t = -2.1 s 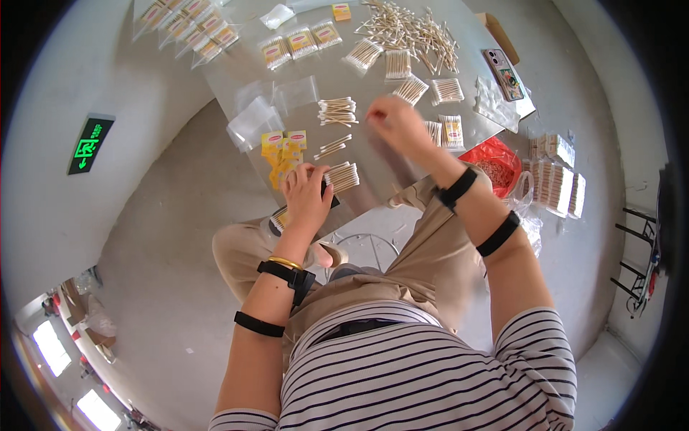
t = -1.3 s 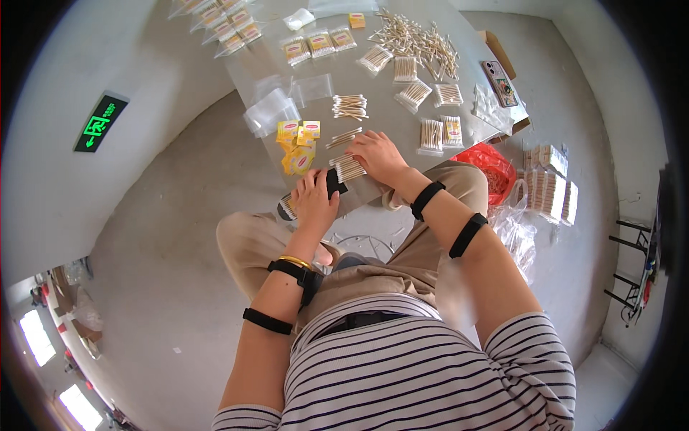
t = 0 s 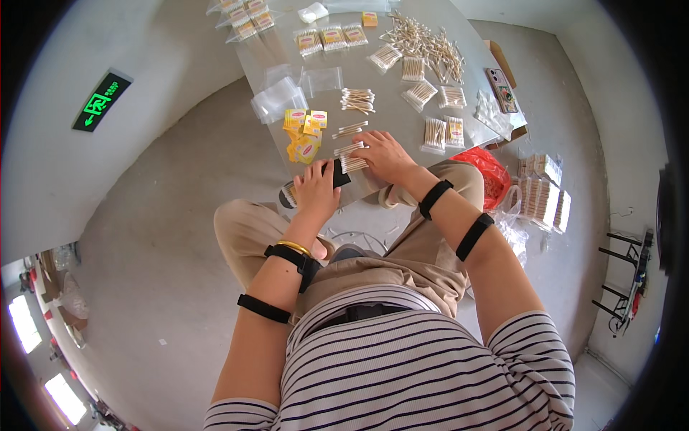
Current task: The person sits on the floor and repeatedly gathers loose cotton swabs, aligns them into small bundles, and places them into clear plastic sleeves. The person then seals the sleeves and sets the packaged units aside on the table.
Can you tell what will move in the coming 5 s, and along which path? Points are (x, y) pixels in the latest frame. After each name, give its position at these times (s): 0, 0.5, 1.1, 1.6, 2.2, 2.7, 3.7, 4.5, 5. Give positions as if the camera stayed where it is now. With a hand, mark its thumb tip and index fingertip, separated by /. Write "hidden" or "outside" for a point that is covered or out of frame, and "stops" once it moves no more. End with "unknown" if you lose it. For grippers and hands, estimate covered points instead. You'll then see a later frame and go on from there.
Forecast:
bunch of cotton swabs: (351, 158) (351, 158) (351, 158) (351, 159) (354, 157) (346, 162) (345, 162) (329, 174) (319, 181)
left hand: (336, 190)/(330, 160) (334, 190)/(330, 161) (330, 189)/(331, 160) (328, 190)/(331, 161) (345, 172)/(325, 148) (356, 179)/(328, 148) (278, 180)/(255, 175) (276, 178)/(290, 192) (276, 179)/(290, 193)
right hand: (366, 159)/(352, 156) (366, 162)/(353, 162) (368, 164)/(356, 165) (367, 167)/(355, 167) (365, 174)/(368, 136) (345, 183)/(353, 144) (339, 182)/(349, 144) unknown

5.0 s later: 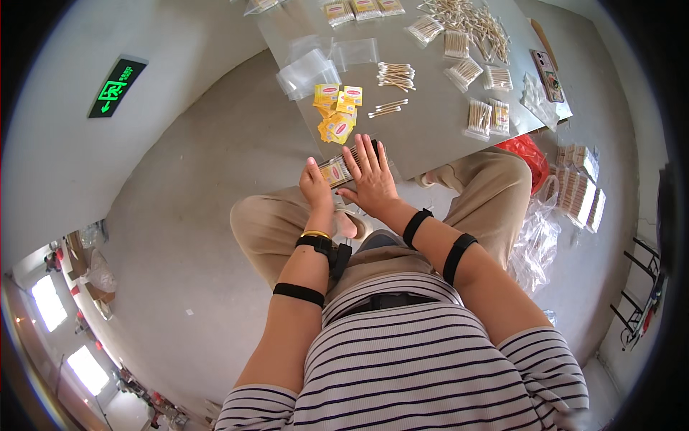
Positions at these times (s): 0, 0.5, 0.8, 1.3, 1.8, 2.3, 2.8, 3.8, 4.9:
bunch of cotton swabs: (353, 161) (352, 164) (353, 165) (343, 171) (339, 170) hidden hidden hidden hidden
bunch of cotton swabs: (395, 81) (395, 81) (395, 81) (395, 81) (395, 81) (395, 81) (394, 82) (402, 102) (401, 110)
left hand: (306, 157)/(322, 171) (299, 170)/(311, 181) (313, 165)/(317, 175) (313, 163)/(318, 174) (310, 166)/(314, 173) (337, 155)/(331, 147) (393, 136)/(379, 101) (404, 118)/(395, 89) (388, 102)/(388, 100)
right hand: (337, 192)/(346, 146) (354, 185)/(359, 137) (351, 186)/(360, 139) (342, 193)/(351, 146) (342, 188)/(350, 143) (412, 121)/(416, 101) (414, 101)/(413, 90) (403, 103)/(399, 95) (407, 92)/(400, 86)

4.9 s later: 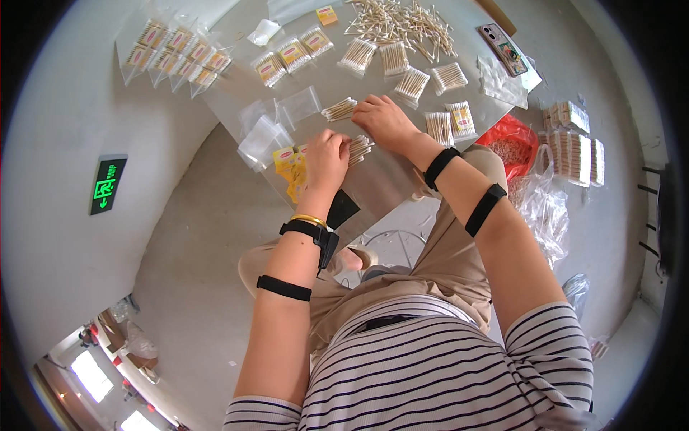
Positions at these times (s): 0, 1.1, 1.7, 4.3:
left hand: (347, 143)/(346, 140) (374, 182)/(353, 145) unknown
right hand: (363, 126)/(355, 121) (381, 147)/(377, 124) stops

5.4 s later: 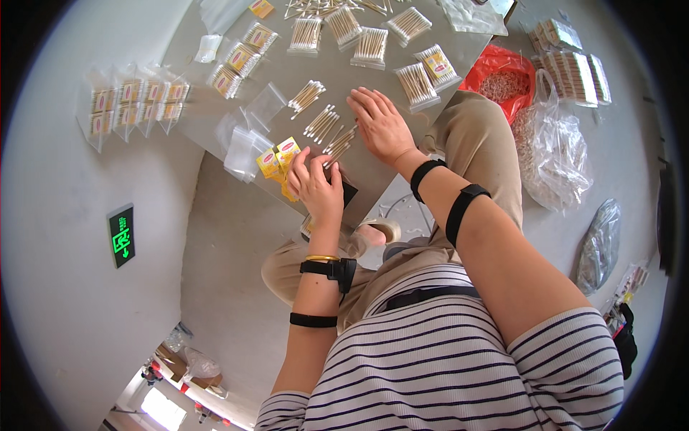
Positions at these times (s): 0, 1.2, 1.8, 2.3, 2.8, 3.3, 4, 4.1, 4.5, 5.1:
bunch of cotton swabs: (331, 135) (332, 132) (335, 131) (334, 129) (336, 129) (337, 131) (340, 144) (341, 144) (342, 145) (345, 149)
left hand: (336, 166)/(327, 159) (344, 157)/(335, 147) (342, 143)/(327, 134) (338, 136)/(323, 126) (338, 132)/(320, 121) (336, 129)/(319, 121) (350, 151)/(325, 133) (349, 163)/(318, 142) (354, 170)/(312, 153) (362, 160)/(319, 141)

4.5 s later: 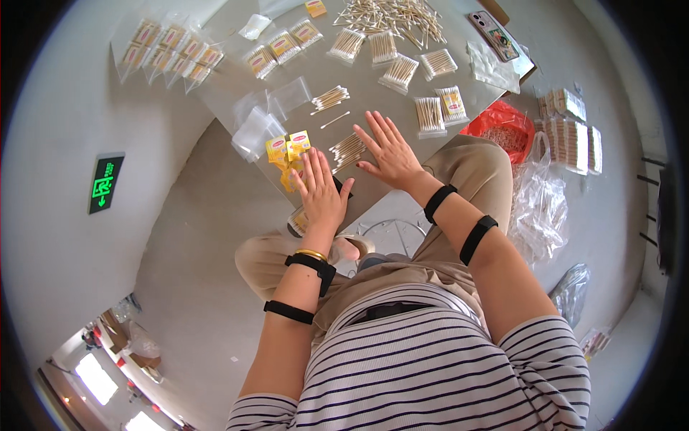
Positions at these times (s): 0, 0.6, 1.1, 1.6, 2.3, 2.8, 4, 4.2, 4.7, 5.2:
clear sleeve with yellow label: (298, 222) (298, 222) (298, 222) (298, 222) (310, 214) (311, 215) (303, 220) stops
bunch of cotton swabs: (348, 152) (349, 156) (351, 156) (351, 155) (338, 177) (330, 196) (328, 201) (321, 208) (314, 213) hidden
small bunch of cotton swabs: (331, 98) (331, 98) (331, 98) (331, 98) (331, 98) (331, 98) (331, 98) (331, 98) (331, 98) (330, 112)
left hand: (352, 178)/(318, 152) (362, 171)/(328, 143) (364, 173)/(337, 144) (364, 175)/(338, 145) (289, 218)/(289, 217) (284, 210)/(301, 209) (294, 212)/(305, 217) (294, 213)/(306, 216) (278, 224)/(287, 224) (304, 220)/(309, 214)
right hand: (357, 163)/(355, 125) (346, 173)/(344, 135) (348, 172)/(344, 134) (351, 168)/(345, 133) (346, 184)/(334, 153) (340, 203)/(324, 176) (338, 216)/(329, 175) (333, 223)/(323, 181) (333, 190)/(323, 155) (333, 134)/(334, 92)

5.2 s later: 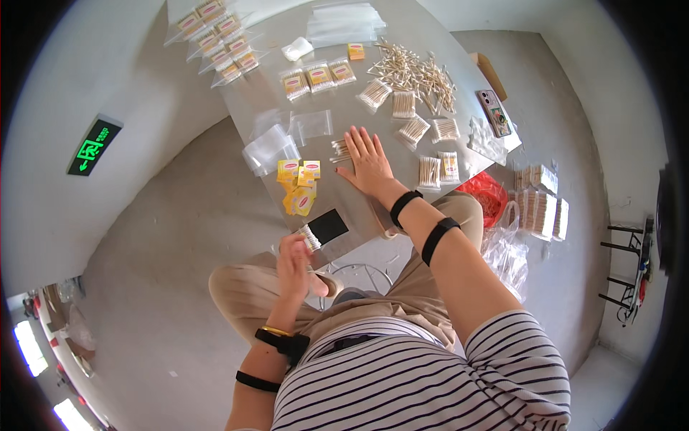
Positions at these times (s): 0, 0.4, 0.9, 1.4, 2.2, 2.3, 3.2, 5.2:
small bunch of cotton swabs: (342, 150) (344, 155) (354, 148) (355, 149) (359, 155) (360, 155) (357, 154) (353, 158)
left hand: (298, 243)/(302, 240) (354, 191)/(345, 171) (362, 170)/(347, 137) (359, 171)/(346, 137) (362, 178)/(344, 145) (360, 181)/(342, 147) (355, 185)/(342, 154) (335, 160)/(334, 155)
right hand: (337, 170)/(348, 132) (337, 178)/(347, 139) (370, 171)/(376, 147) stops

